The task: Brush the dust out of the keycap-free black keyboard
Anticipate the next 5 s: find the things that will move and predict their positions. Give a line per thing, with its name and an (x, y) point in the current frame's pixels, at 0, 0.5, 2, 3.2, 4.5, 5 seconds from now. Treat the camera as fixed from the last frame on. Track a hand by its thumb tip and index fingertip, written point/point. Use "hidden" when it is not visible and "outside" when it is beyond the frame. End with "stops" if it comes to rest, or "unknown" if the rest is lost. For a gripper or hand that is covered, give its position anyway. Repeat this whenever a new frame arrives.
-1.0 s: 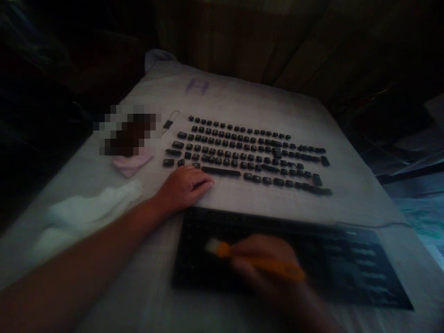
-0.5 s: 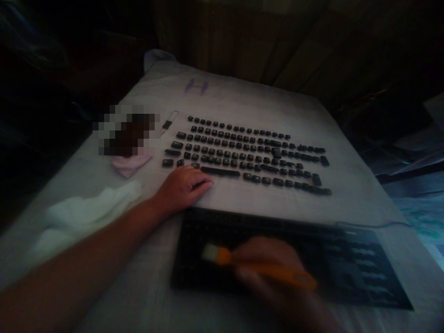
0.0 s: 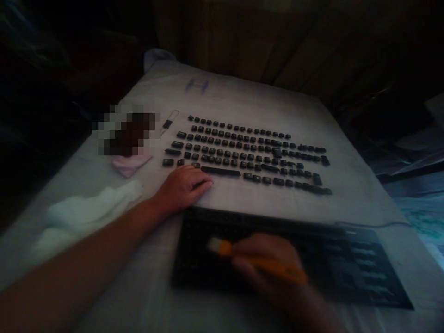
orange-handled brush: (257, 262) (255, 265) (257, 267) (244, 267) (243, 268) (250, 266)
right hand: (237, 259)/(232, 255) (235, 263)/(229, 261) (240, 264)/(232, 262) (224, 271)/(220, 263) (223, 273)/(217, 263) (230, 270)/(224, 261)

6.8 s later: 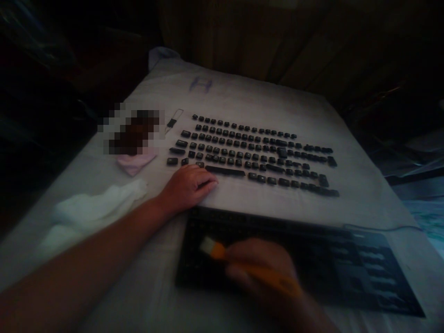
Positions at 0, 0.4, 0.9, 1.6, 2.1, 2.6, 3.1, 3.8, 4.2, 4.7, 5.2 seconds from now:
orange-handled brush: (250, 268) (251, 274) (251, 267) (253, 278) (253, 283) (241, 271) (233, 267) (230, 272) (233, 274) (234, 265) (230, 269)
right hand: (231, 271)/(225, 262) (231, 282)/(224, 271) (232, 268)/(227, 261) (234, 286)/(225, 271) (229, 284)/(224, 269) (220, 257)/(216, 261) (211, 262)/(208, 261) (209, 275)/(203, 267) (211, 275)/(208, 265) (213, 261)/(210, 260) (211, 268)/(208, 263)

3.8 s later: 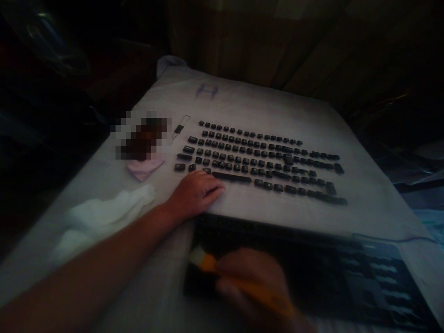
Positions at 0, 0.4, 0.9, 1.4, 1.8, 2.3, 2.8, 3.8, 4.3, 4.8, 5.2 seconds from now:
right hand: (222, 285)/(214, 276) (225, 286)/(218, 274) (225, 271)/(220, 269) (223, 278)/(218, 271) (224, 291)/(217, 279) (224, 272)/(219, 268) (221, 287)/(214, 276) (227, 275)/(220, 269) (221, 286)/(214, 274) (226, 284)/(221, 274) (223, 272)/(219, 269)

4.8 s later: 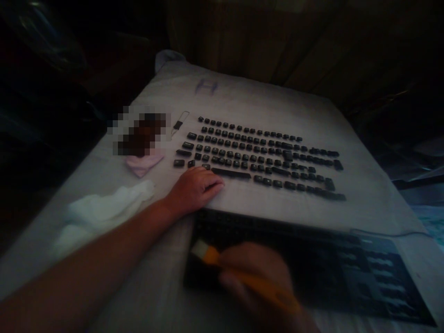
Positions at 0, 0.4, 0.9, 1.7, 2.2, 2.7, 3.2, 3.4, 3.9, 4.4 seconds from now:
orange-handled brush: (246, 277) (242, 270) (254, 287) (245, 285) (242, 288) (253, 291) (242, 286) (240, 292) (251, 293) (246, 286)
right hand: (225, 276)/(220, 267) (222, 265)/(218, 262) (234, 280)/(230, 286) (223, 278)/(218, 276) (221, 287)/(215, 283) (228, 281)/(224, 283) (221, 279)/(217, 280) (221, 289)/(214, 286) (229, 287)/(223, 284) (225, 278)/(220, 277)

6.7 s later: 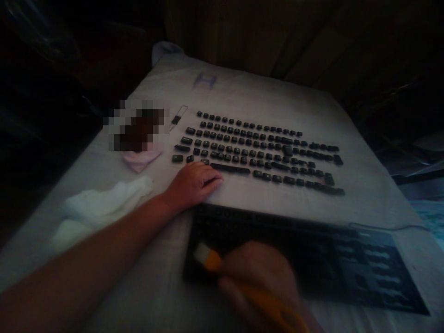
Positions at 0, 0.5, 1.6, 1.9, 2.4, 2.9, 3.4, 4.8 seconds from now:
orange-handled brush: (250, 290) (242, 286) (285, 259) (284, 262) (304, 273) (315, 288) (286, 294) (278, 270)
left hand: (220, 181)/(220, 182) (221, 182)/(220, 182) (219, 177)/(219, 178) (218, 176)/(218, 177) (203, 190)/(207, 194) (189, 199)/(196, 195) (189, 214)/(198, 197) (189, 217)/(200, 200)
right hand: (225, 277)/(220, 277) (216, 273)/(213, 275) (271, 255)/(264, 246) (272, 256)/(262, 249) (300, 274)/(281, 253) (320, 296)/(297, 270) (283, 291)/(265, 283) (265, 261)/(251, 260)

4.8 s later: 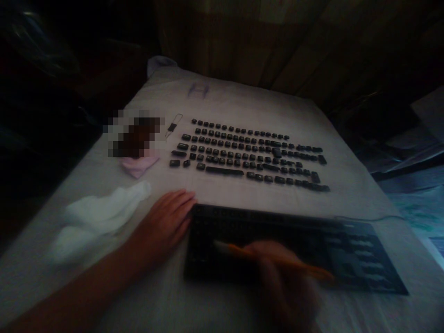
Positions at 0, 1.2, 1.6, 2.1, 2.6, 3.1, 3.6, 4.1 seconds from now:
orange-handled brush: (272, 260) (256, 265) (256, 267) (251, 268) (257, 269) (253, 268) (256, 271) (255, 266)
right hand: (260, 253)/(247, 253) (250, 259)/(237, 261) (249, 260)/(234, 261) (242, 258)/(231, 266) (248, 257)/(233, 263) (244, 258)/(230, 265) (248, 259)/(235, 268) (246, 257)/(235, 264)

